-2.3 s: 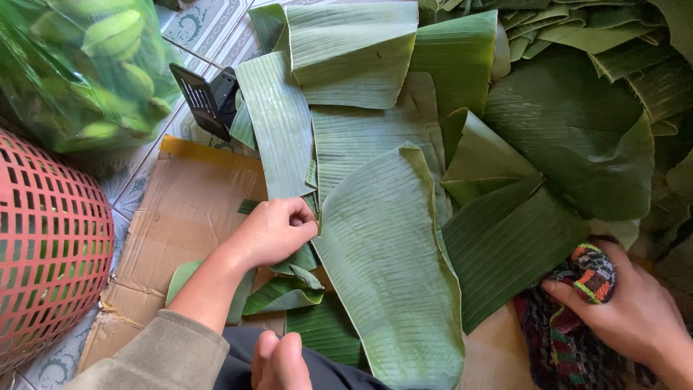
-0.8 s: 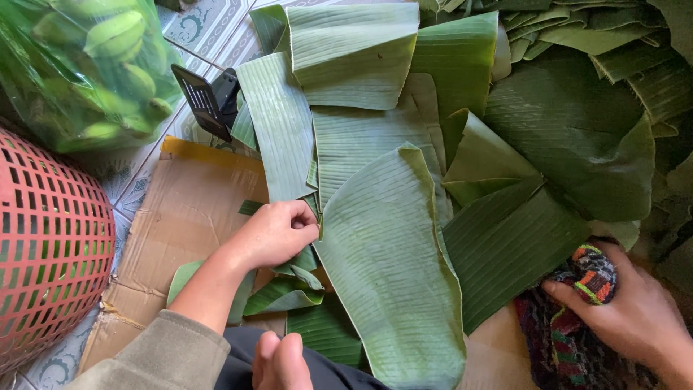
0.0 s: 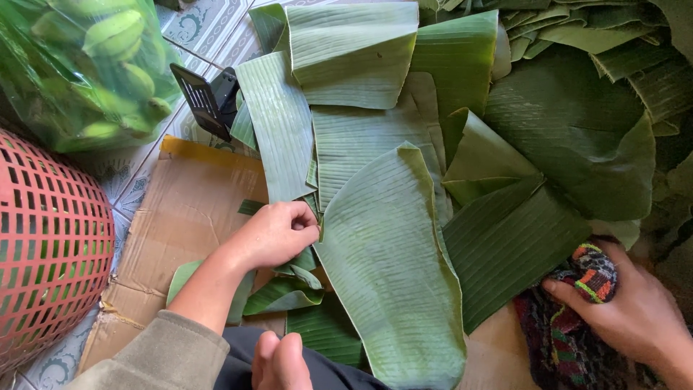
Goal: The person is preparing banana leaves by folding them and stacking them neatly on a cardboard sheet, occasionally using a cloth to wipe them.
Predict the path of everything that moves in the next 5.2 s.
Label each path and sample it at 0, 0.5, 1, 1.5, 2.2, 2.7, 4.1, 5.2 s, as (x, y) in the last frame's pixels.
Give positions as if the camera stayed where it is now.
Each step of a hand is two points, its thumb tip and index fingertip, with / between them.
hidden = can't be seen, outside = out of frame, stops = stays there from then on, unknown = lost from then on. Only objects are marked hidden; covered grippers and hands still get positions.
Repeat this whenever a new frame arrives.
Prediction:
left hand: (311, 234)/(311, 239) (311, 234)/(310, 239) (315, 239)/(309, 243) (311, 237)/(307, 241) (312, 243)/(314, 227) (314, 244)/(307, 253) (319, 249)/(305, 253) (317, 244)/(306, 251)

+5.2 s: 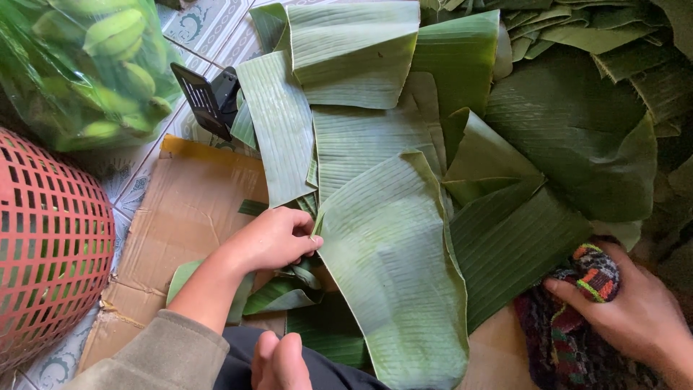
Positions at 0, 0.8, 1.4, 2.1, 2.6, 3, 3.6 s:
long banana leaf piece with rounded end: (397, 269) (398, 269) (398, 269) (433, 277) (424, 321) (425, 228) (455, 291)
multicolored knitted cloth: (574, 309) (575, 308) (575, 308) (649, 258) (459, 229) (503, 286) (609, 379)
left hand: (316, 244)/(305, 251) (317, 243)/(305, 249) (317, 243)/(305, 249) (363, 236)/(351, 275) (380, 253)/(348, 258) (376, 258)/(355, 225) (406, 342)/(409, 340)
right hand: (554, 291)/(589, 267) (555, 293)/(589, 266) (555, 290)/(588, 266) (617, 325)/(653, 291) (442, 252)/(423, 212) (457, 314)/(428, 275) outside/(636, 366)

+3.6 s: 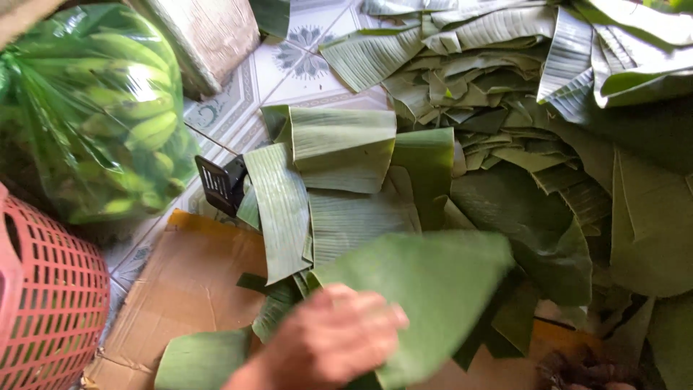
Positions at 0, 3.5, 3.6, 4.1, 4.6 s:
multicolored knitted cloth: (585, 370) (593, 344) (592, 341) (585, 336) (581, 333)
square pale banana leaf piece: hidden (333, 210) (337, 200) (351, 181) (356, 177)
left hand: (387, 340)/(389, 338) (235, 278)/(237, 286) (234, 270)/(231, 261) (276, 242)/(264, 235) (273, 245)/(260, 220)
right hand: (601, 381)/(608, 356) (608, 370)/(605, 345) (593, 366)/(589, 341) (604, 362)/(588, 316) (588, 370)/(586, 314)

